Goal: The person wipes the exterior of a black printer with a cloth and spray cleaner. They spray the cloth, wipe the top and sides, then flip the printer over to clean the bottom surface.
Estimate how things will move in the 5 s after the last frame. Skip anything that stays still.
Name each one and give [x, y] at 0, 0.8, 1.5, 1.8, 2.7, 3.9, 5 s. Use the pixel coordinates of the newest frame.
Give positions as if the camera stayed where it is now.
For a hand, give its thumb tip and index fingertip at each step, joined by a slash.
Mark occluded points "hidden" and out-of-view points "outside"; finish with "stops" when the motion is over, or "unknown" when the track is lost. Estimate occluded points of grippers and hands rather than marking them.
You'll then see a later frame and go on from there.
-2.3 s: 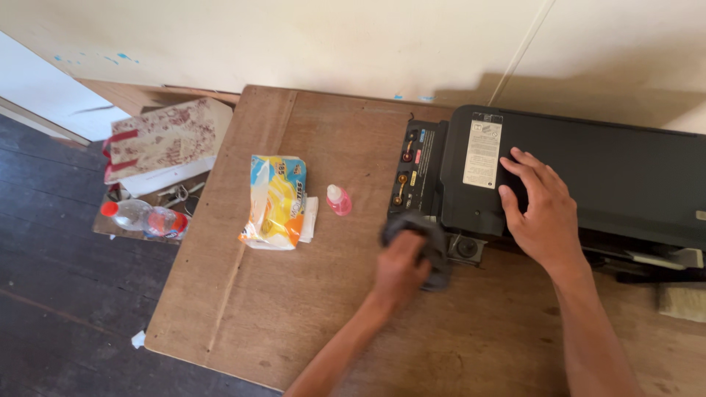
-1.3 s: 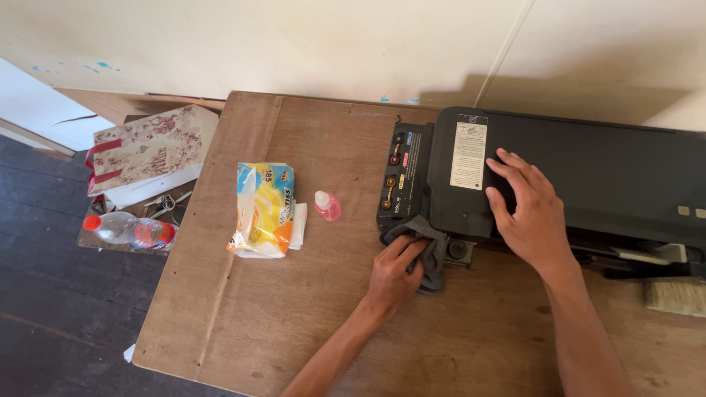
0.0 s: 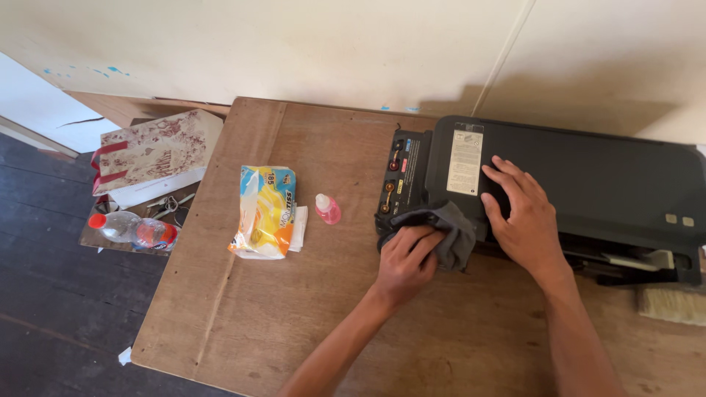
dark gray cleaning cloth: [441, 229] [419, 248] [411, 246] [381, 239] [403, 247] [398, 186] [397, 219]
left hand: [428, 250]/[438, 237] [407, 259]/[415, 247] [403, 262]/[410, 250] [375, 254]/[379, 241] [408, 261]/[411, 247] [414, 210]/[414, 177] [410, 251]/[415, 222]

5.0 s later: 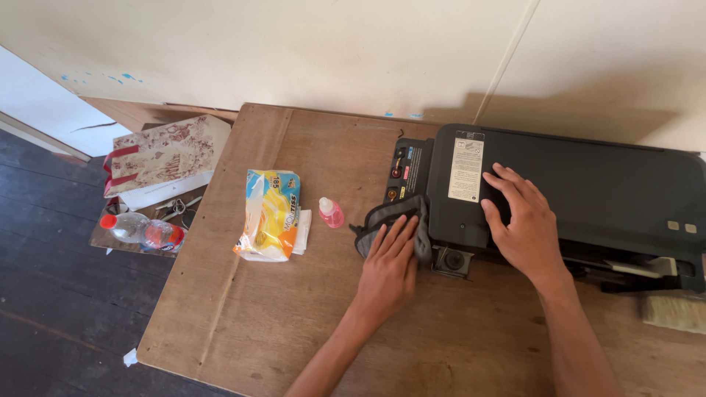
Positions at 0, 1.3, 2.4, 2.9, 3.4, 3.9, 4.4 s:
dark gray cleaning cloth: [397, 223] [399, 221] [400, 222] [405, 221] [391, 220] [407, 248] [405, 252]
left hand: [410, 254]/[415, 226] [403, 258]/[417, 225] [404, 250]/[413, 220] [408, 252]/[415, 223] [390, 241]/[398, 213] [399, 268]/[409, 251] [404, 272]/[411, 261]

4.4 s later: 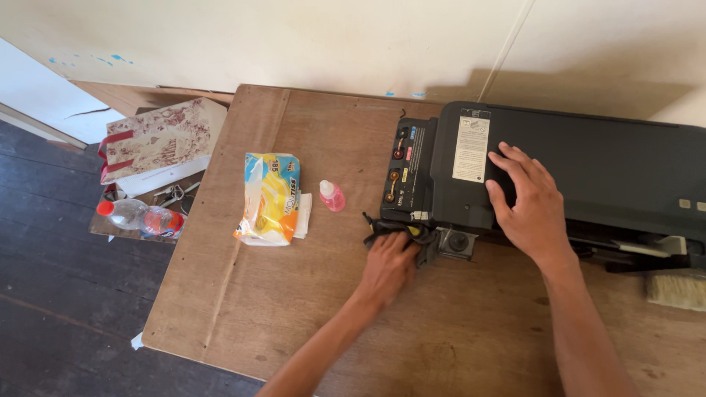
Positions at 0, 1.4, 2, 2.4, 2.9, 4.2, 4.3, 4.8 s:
dark gray cleaning cloth: [409, 237] [427, 249] [423, 233] [457, 199] [458, 201] [446, 204] [453, 204] [453, 187]
left hand: [409, 257]/[416, 246] [416, 250]/[418, 239] [425, 245]/[427, 234] [462, 231]/[474, 211] [473, 246]/[483, 216] [471, 282]/[471, 218] [485, 276]/[491, 217] [497, 234]/[485, 173]
right hand: [489, 183]/[492, 157] [490, 185]/[494, 158] [492, 184]/[497, 158] [497, 185]/[498, 158] [515, 176]/[497, 158] [517, 181]/[499, 155] stops

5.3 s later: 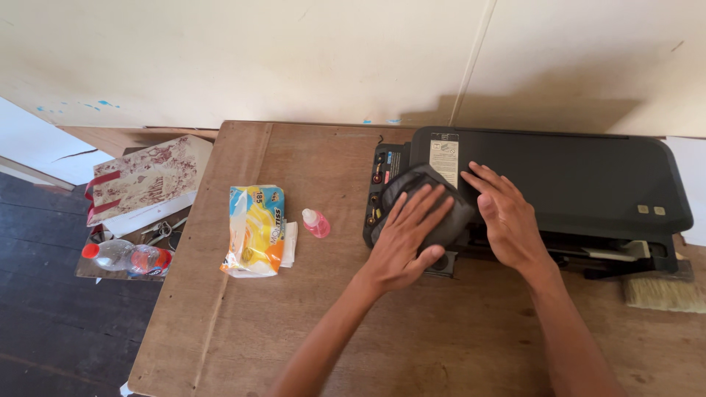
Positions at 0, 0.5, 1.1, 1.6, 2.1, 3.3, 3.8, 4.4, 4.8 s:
dark gray cleaning cloth: [426, 207] [420, 223] [419, 233] [417, 213] [416, 205] [421, 223] [410, 234] [377, 221] [378, 219]
left hand: [445, 246]/[449, 197] [430, 247]/[405, 199] [400, 240]/[402, 196] [426, 219]/[401, 177] [425, 209]/[399, 174] [428, 226]/[400, 193] [402, 239]/[391, 208] [388, 234]/[377, 203] [381, 231]/[372, 202]
right hand: [483, 197]/[464, 174] [476, 193]/[465, 172] [471, 198]/[466, 172] [469, 200]/[465, 174] [467, 200]/[465, 173] stops

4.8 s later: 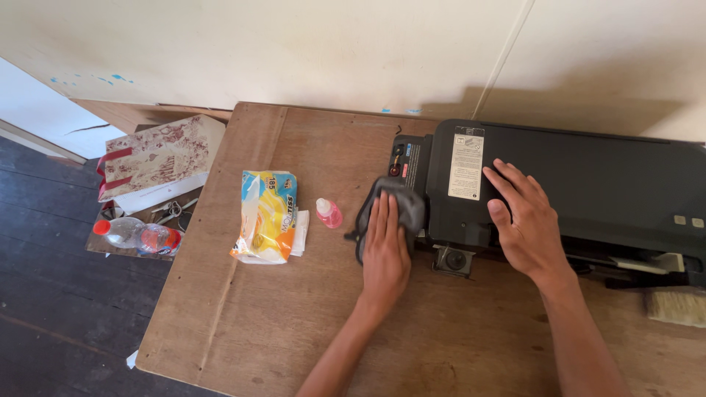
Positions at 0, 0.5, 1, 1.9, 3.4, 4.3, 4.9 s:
dark gray cleaning cloth: [395, 215] [397, 211] [393, 224] [395, 219] [408, 229] stops
left hand: [398, 227]/[390, 197] [392, 206]/[382, 179] [394, 242]/[390, 201] [399, 256]/[415, 207] [422, 253]/[416, 210] [426, 252]/[416, 214] [414, 247]/[412, 211]

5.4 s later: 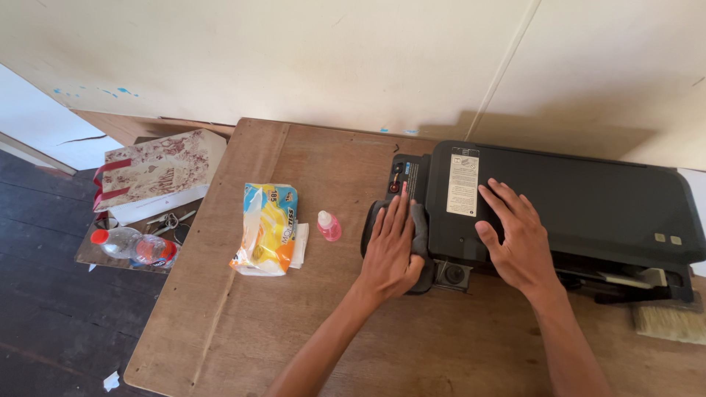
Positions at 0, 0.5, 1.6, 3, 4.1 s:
dark gray cleaning cloth: [404, 243] [404, 247] [411, 248] [409, 245] [416, 262]
left hand: [413, 255]/[406, 202] [423, 290]/[409, 227] [410, 266]/[421, 218] [418, 262]/[411, 214] [376, 261]/[425, 206]

